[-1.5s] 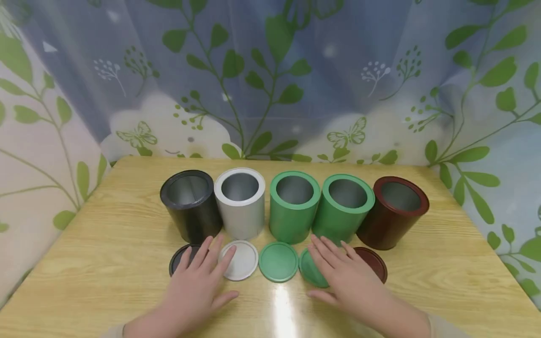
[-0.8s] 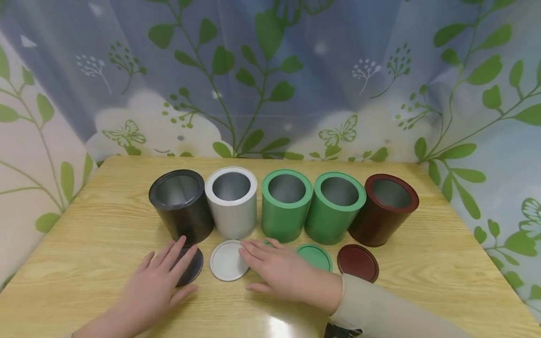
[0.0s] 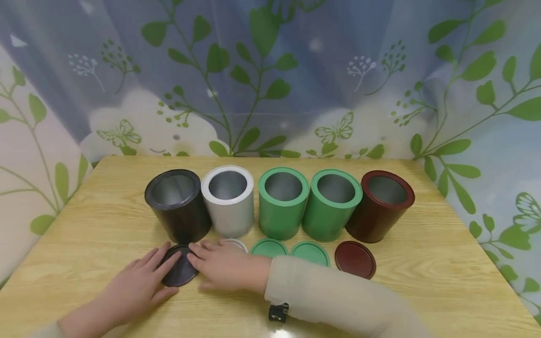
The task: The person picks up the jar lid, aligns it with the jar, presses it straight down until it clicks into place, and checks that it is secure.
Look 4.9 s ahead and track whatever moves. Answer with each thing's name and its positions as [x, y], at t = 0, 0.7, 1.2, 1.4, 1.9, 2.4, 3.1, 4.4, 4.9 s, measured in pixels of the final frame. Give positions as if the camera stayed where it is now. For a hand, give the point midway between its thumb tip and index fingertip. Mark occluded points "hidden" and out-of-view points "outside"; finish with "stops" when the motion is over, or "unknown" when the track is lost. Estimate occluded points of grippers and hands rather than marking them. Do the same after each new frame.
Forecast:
black round jar lid: [179, 265] [178, 264] [174, 257] [172, 255] [173, 245] [174, 230] [175, 216] [175, 194] [176, 192]
left hand: [185, 266] [188, 267] [182, 264] [180, 261] [179, 251] [179, 239] [179, 222] [175, 203] [178, 199]
right hand: [198, 267] [193, 262] [190, 257] [188, 253] [191, 243] [191, 230] [189, 218] [185, 197] [187, 193]

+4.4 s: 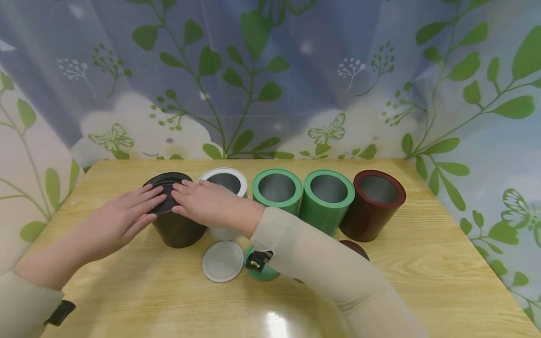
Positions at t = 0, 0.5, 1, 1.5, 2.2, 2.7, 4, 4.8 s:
left hand: [168, 206] [171, 202] [173, 197] [176, 193] [175, 193] [175, 193] [174, 193] [170, 192]

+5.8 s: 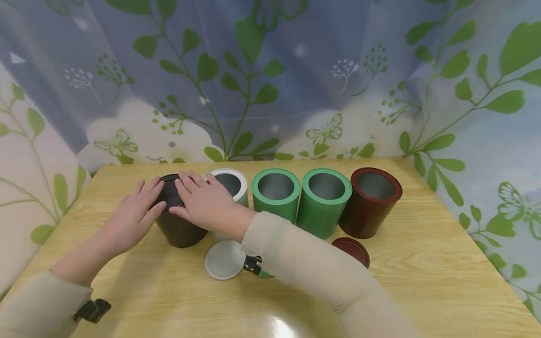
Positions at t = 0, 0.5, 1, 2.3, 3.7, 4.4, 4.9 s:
white round jar lid: [226, 259] [226, 259] [226, 259] [225, 259] [222, 242] [219, 213] [221, 203]
left hand: [170, 192] [176, 206] [197, 227] [229, 261] [230, 247] [225, 220] [225, 209]
right hand: [178, 194] [191, 211] [206, 228] [235, 257] [235, 244] [233, 217] [233, 207]

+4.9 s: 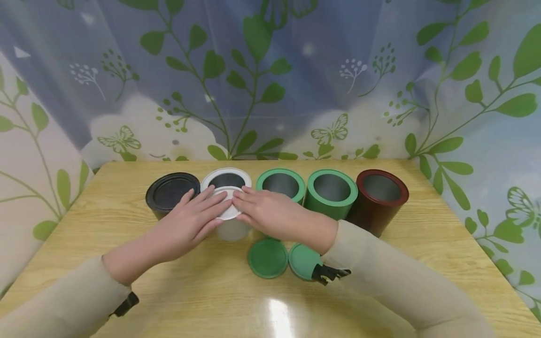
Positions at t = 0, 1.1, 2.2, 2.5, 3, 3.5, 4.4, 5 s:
white round jar lid: [226, 203] [227, 187] stops
right hand: [237, 207] [237, 192] [235, 189] stops

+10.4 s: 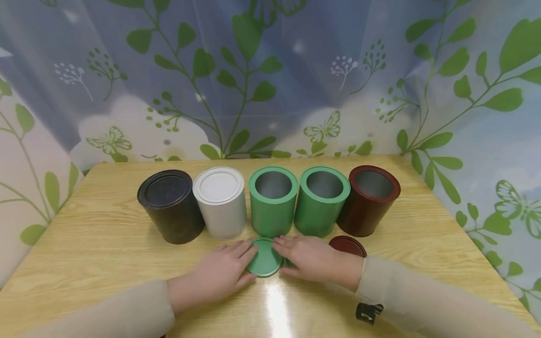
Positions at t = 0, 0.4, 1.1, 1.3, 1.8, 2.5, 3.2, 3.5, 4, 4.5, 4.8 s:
green round jar lid: [264, 257] [263, 257] [259, 261] [259, 258] [265, 252] [273, 234] [274, 218] [275, 213] [274, 205] [273, 202] [274, 200]
left hand: [258, 256] [262, 259] [257, 263] [257, 261] [261, 255] [269, 238] [271, 223] [270, 217] [269, 211] unknown
right hand: [276, 253] [276, 254] [267, 257] [268, 256] [273, 252] [283, 239] [285, 223] [283, 217] [283, 211] [281, 207] [282, 206]

